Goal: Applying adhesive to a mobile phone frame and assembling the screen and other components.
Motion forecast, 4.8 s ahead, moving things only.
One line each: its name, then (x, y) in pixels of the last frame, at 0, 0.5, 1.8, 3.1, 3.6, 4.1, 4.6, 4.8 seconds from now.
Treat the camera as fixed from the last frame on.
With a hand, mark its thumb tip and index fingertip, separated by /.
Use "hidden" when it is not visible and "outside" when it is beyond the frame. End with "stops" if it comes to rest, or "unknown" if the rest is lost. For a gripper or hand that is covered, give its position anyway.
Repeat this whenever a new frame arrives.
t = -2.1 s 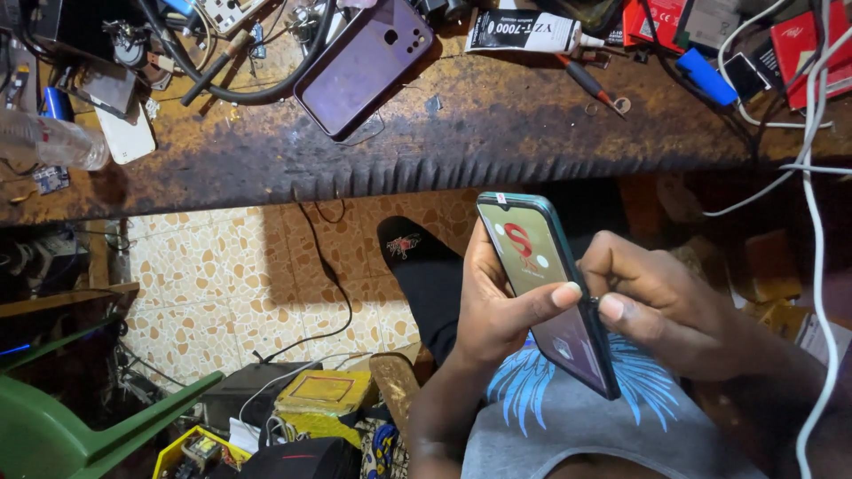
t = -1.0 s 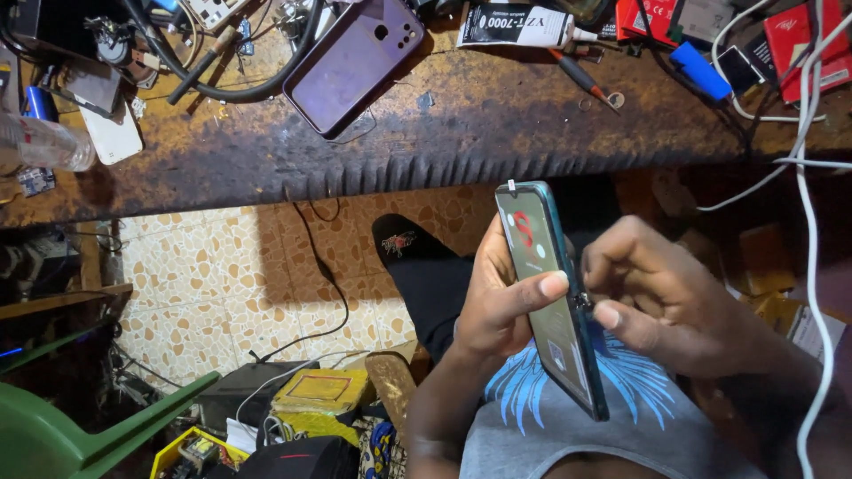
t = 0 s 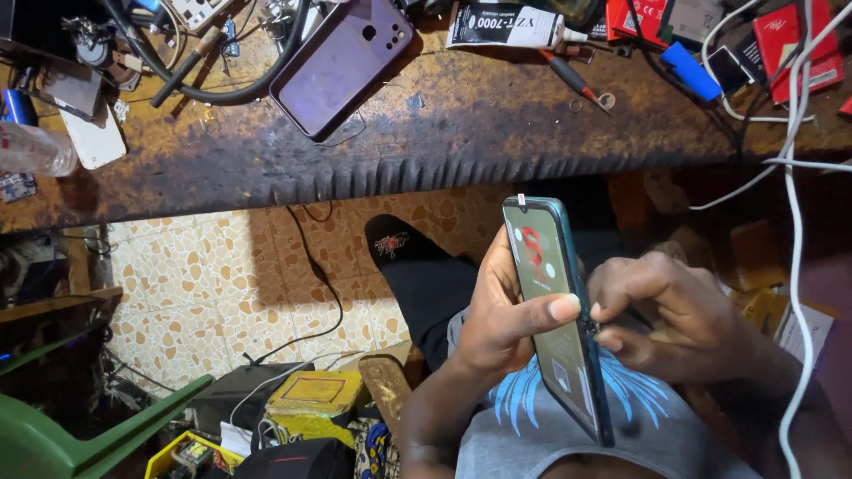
teal smartphone with red-logo screen film: (558, 317) (564, 325) (545, 302) (523, 292) (530, 297) stops
left hand: (573, 304)/(556, 241) (579, 310)/(567, 246) (586, 315)/(523, 251) (574, 300)/(504, 251) (575, 303)/(510, 255) (573, 306)/(505, 261) (563, 300)/(502, 249) (566, 298)/(508, 250)
right hand: (607, 343)/(605, 310) (617, 347)/(612, 318) (632, 314)/(604, 316) (583, 304)/(591, 303) (601, 310)/(589, 306) (586, 311)/(590, 310) (590, 310)/(575, 297) (585, 305)/(581, 303)

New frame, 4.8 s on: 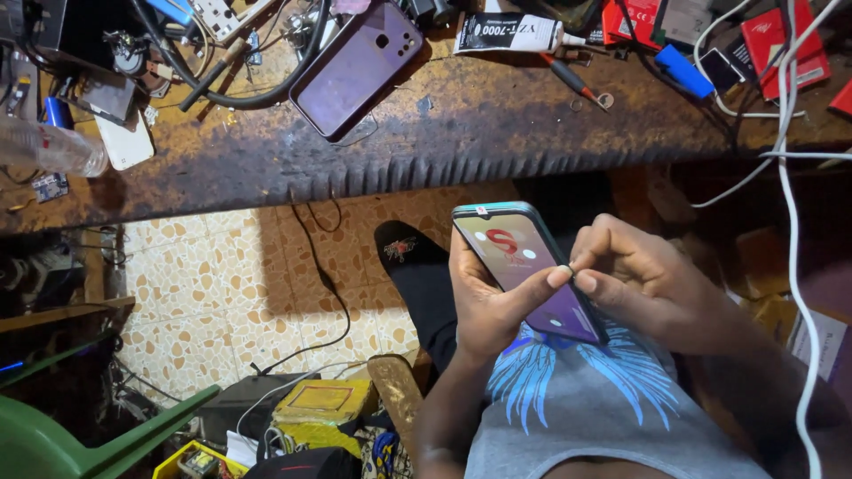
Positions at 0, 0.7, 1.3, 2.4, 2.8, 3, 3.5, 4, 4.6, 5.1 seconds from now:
teal smartphone with red-logo screen film: (530, 273) (549, 280) (553, 280) (558, 284) (565, 282) (568, 284) (571, 290) (574, 294) (576, 287) (563, 277)
left hand: (564, 269)/(510, 231) (572, 274)/(526, 230) (571, 268)/(534, 224) (580, 269)/(552, 222) (583, 267)/(555, 219) (589, 273)/(559, 222) (596, 280)/(563, 229) (595, 286)/(563, 230) (600, 275)/(569, 222) (575, 258)/(550, 220)
right hand: (583, 279)/(580, 279) (599, 285)/(605, 295) (596, 276)/(598, 294) (596, 280)/(606, 295) (608, 265)/(620, 291) (608, 290)/(617, 299) (611, 298)/(622, 306) (613, 303)/(621, 310) (610, 280)/(622, 306) (600, 258)/(608, 292)

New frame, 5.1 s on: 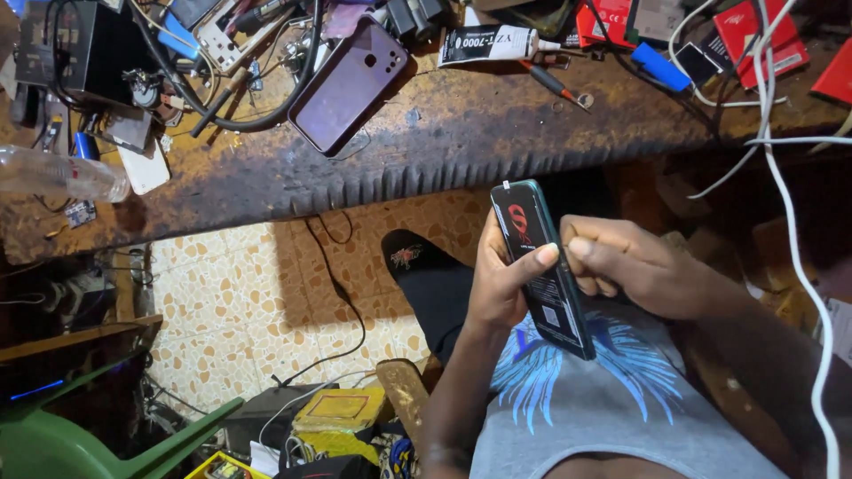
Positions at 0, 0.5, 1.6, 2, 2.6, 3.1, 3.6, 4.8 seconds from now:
teal smartphone with red-logo screen film: (543, 269) (540, 269) (530, 278) (519, 267) (524, 251) (507, 236) (532, 243) (533, 134)
purple phone case: (349, 84) (349, 84) (349, 84) (349, 84) (349, 84) (349, 84) (349, 84) (349, 59)
left hand: (552, 249)/(532, 216) (553, 253)/(529, 212) (542, 264)/(520, 225) (516, 241)/(504, 228) (516, 221)/(494, 206) (528, 251)/(481, 189) (489, 249)/(491, 191) (374, 95)/(317, 56)
right hand: (574, 248)/(587, 281) (564, 270)/(586, 276) (555, 277)/(571, 285) (584, 259)/(580, 252) (576, 282)/(522, 230) (545, 279)/(514, 233) (563, 267)/(519, 224) (586, 135)/(530, 139)

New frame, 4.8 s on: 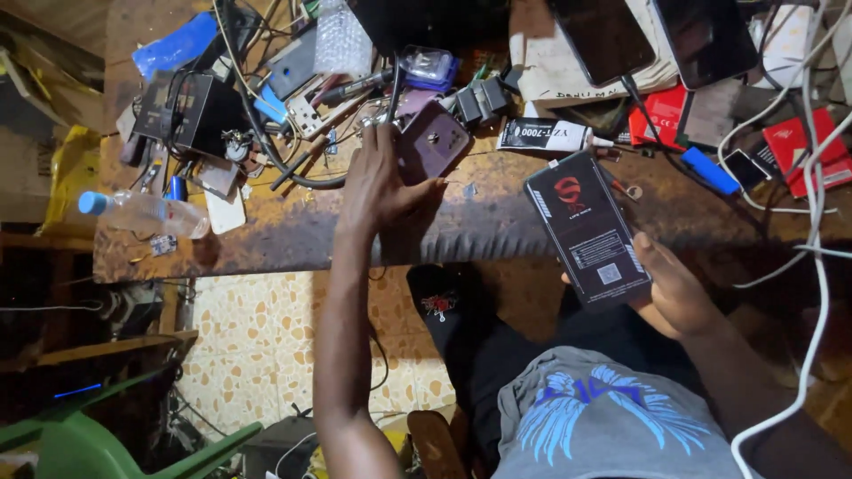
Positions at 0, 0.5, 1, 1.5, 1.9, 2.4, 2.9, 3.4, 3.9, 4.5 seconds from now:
teal smartphone with red-logo screen film: (588, 229) (595, 228) (575, 279) (599, 257) (583, 246) (591, 272) (594, 297) (595, 267) (584, 281) (570, 254)
purple phone case: (423, 149) (372, 183) (522, 281) (453, 190) (443, 182) stops
left hand: (443, 180)/(396, 145) (353, 185)/(352, 187) (497, 261)/(528, 244) (424, 172)/(408, 157) (559, 257)/(570, 251) (558, 267)/(573, 278) (521, 260)/(531, 287) (588, 317)/(600, 333) (565, 272)/(609, 230) (576, 255)/(583, 207)
right hand: (641, 239)/(585, 230) (651, 235)/(602, 219) (619, 268)/(577, 270) (637, 245)/(595, 261) (633, 237)/(591, 247) (638, 266)/(592, 257) (641, 287)/(594, 285) (655, 277)/(609, 263) (643, 273)/(593, 272) (593, 324)/(618, 376)

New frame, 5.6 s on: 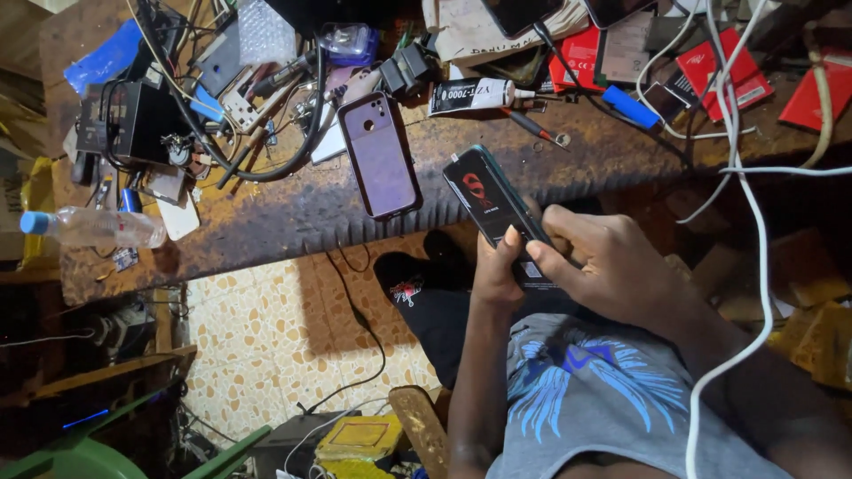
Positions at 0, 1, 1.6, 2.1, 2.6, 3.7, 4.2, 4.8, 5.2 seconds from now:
teal smartphone with red-logo screen film: (501, 216) (524, 247) (536, 248) (542, 258) (527, 257) (512, 219) (517, 213) (557, 230) (524, 229)
left hand: (520, 225)/(530, 214) (538, 256)/(533, 238) (547, 259)/(557, 237) (554, 272)/(568, 243) (537, 273)/(528, 232) (499, 217)/(519, 190) (497, 205)/(523, 188) (558, 251)/(553, 210) (506, 217)/(520, 212)
right hand: (528, 242)/(568, 257) (553, 237)/(548, 250) (568, 237)/(577, 252) (580, 252)/(589, 269) (605, 259)/(594, 269) (543, 279)/(583, 295) (557, 263)/(591, 276) (567, 238)/(540, 213) (577, 118)/(561, 101)

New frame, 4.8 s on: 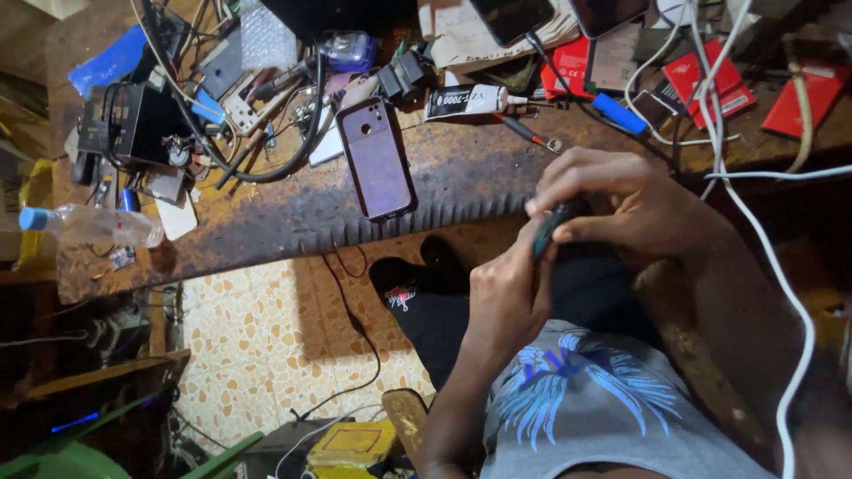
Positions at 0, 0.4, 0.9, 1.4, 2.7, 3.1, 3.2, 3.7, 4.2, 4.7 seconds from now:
teal smartphone with red-logo screen film: (549, 232) (518, 231) (467, 186) (456, 194) (474, 230) (473, 237) (471, 235) (463, 233) (440, 236) (450, 217)
left hand: (550, 252)/(545, 212) (500, 219)/(515, 215) (451, 178)/(448, 163) (438, 184)/(438, 168) (473, 210)/(480, 215) (508, 237)/(488, 228) (496, 243)/(477, 234) (474, 254)/(456, 242) (403, 229)/(432, 211) (442, 200)/(456, 208)
right hand: (557, 238)/(532, 214) (568, 124)/(554, 108) outside outside (503, 154)/(496, 176) (481, 194)/(466, 193) (483, 202)/(473, 192) (456, 227)/(446, 216) (492, 168)/(479, 153) (483, 271)/(513, 281)

